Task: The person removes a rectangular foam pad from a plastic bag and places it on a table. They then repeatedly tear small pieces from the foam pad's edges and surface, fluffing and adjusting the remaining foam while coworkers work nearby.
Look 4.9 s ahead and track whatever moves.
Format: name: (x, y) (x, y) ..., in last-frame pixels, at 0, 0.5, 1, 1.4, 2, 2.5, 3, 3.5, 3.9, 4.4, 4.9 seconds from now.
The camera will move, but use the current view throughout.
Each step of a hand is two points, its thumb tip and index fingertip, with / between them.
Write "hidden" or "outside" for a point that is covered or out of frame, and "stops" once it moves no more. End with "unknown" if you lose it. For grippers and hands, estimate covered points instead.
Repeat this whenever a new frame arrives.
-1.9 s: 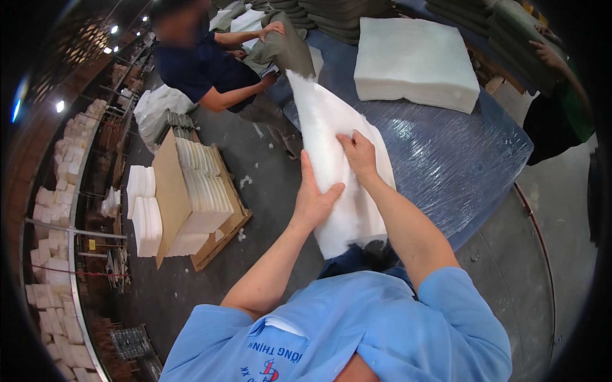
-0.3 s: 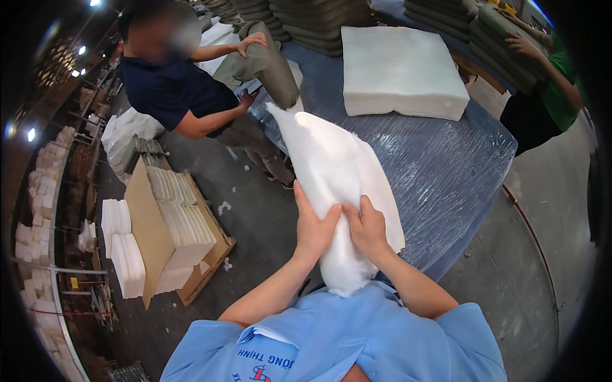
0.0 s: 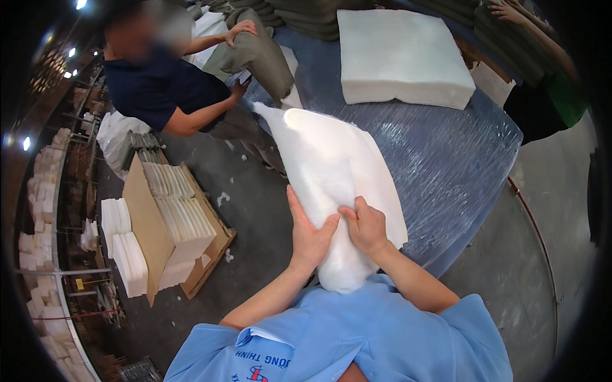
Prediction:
white foam pad wrapped in fiber batting: (340, 191) (341, 191) (345, 191) (347, 191) (343, 186) (339, 185) (341, 188) (350, 196) (347, 201) (335, 208) (379, 178)
left hand: (336, 216)/(290, 187) (332, 213)/(286, 186) (334, 212)/(290, 184) (335, 210)/(290, 182) (332, 210)/(294, 178) (325, 181)/(287, 153) (322, 172)/(291, 142) (322, 156)/(297, 132) (326, 246)/(311, 219) (322, 245)/(292, 231) (355, 223)/(355, 190)
right hand: (342, 208)/(355, 210) (342, 199)/(353, 201) (338, 203)/(353, 212) (402, 190)/(404, 192) (322, 174)/(339, 183) (349, 161)/(359, 169) (354, 162)/(355, 170) (351, 195)/(362, 204) (339, 202)/(350, 210) (344, 225)/(344, 225) (405, 197)/(399, 202)

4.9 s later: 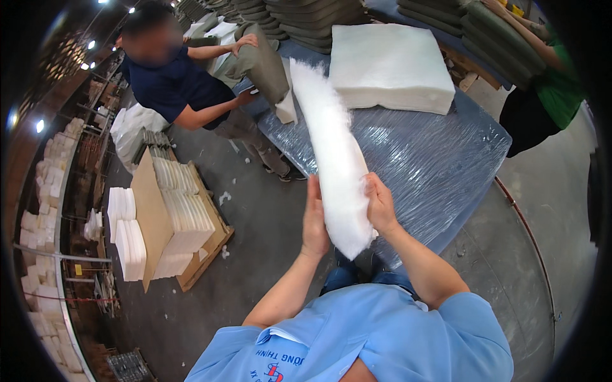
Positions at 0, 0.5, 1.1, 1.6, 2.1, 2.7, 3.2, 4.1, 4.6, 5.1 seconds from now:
white foam pad wrapped in fiber batting: (337, 162) (348, 161) (352, 158) (353, 158) (361, 153) (353, 150) (347, 151) (341, 156) (342, 154) (341, 165)
left hand: (310, 196)/(317, 173) (296, 139)/(334, 129) (337, 136)/(334, 121) (317, 128)/(335, 98) (351, 130)/(347, 90) (348, 182)/(311, 120) (345, 181)/(324, 123) (327, 181)/(319, 129) (326, 182)/(311, 130) (307, 153)/(293, 122)
right hand: (362, 181)/(359, 187) (370, 134)/(362, 147) (331, 222)/(366, 180) (349, 176)/(363, 176) (348, 151)/(358, 149) (362, 129)/(351, 138) (351, 131)/(346, 137) (336, 147)/(333, 156) (327, 142)/(330, 150) (351, 153)/(347, 148)

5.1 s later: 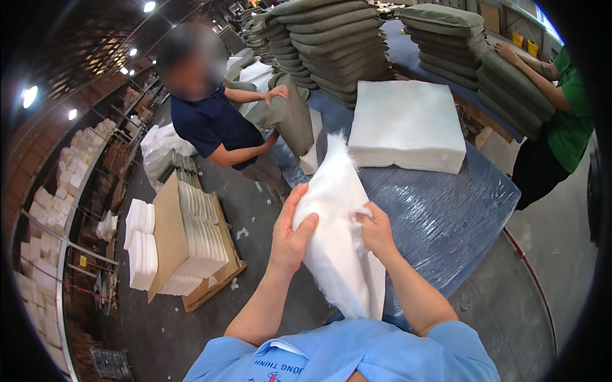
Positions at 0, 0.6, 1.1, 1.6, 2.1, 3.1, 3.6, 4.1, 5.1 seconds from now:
white foam pad wrapped in fiber batting: (342, 227) (341, 232) (336, 234) (334, 239) (333, 237) (331, 232) (333, 232) (340, 227) (367, 222)
left hand: (313, 218)/(305, 189) (305, 227)/(308, 196) (305, 233)/(310, 201) (306, 236)/(308, 206) (308, 236)/(312, 206) (309, 251)/(289, 224) (314, 244)/(322, 223) (285, 227)/(281, 205) (329, 258)/(329, 232)
right hand: (354, 217)/(351, 212) (360, 216)/(360, 214) (319, 210)/(316, 212) (324, 203)/(325, 200) (324, 208)/(325, 203) (344, 254)/(347, 249) (339, 226)/(344, 229) (360, 202)/(362, 208) (354, 257)/(357, 245)

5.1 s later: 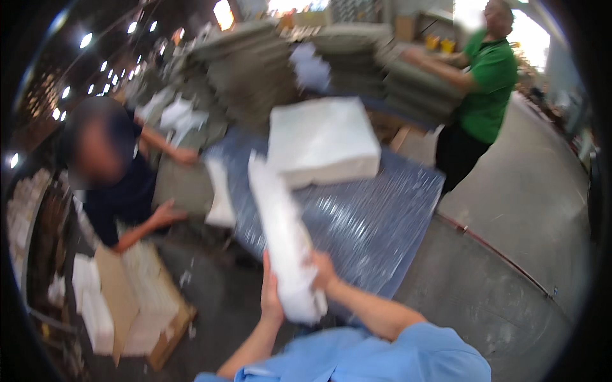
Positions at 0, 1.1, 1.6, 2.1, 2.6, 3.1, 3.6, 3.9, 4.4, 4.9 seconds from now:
white foam pad wrapped in fiber batting: (287, 241) (271, 260) (278, 257) (277, 250) (271, 252) (274, 253) (265, 258) (258, 262) (261, 258) (263, 261)
left hand: (261, 279)/(254, 257) (281, 302)/(271, 278) (287, 297)/(276, 273) (292, 297)/(286, 274) (285, 282)/(282, 261) (279, 259)/(277, 238) (257, 228)/(230, 208) (250, 237)/(230, 211) (247, 212)/(228, 192) (250, 215)/(239, 188)
right hand: (286, 276)/(285, 265) (285, 299)/(280, 294) (306, 270)/(306, 275) (303, 267)/(304, 268) (282, 249)/(279, 252) (284, 222)/(279, 223) (270, 235)/(274, 239) (255, 221)/(258, 225) (254, 222)/(261, 228) (250, 204)/(256, 211)

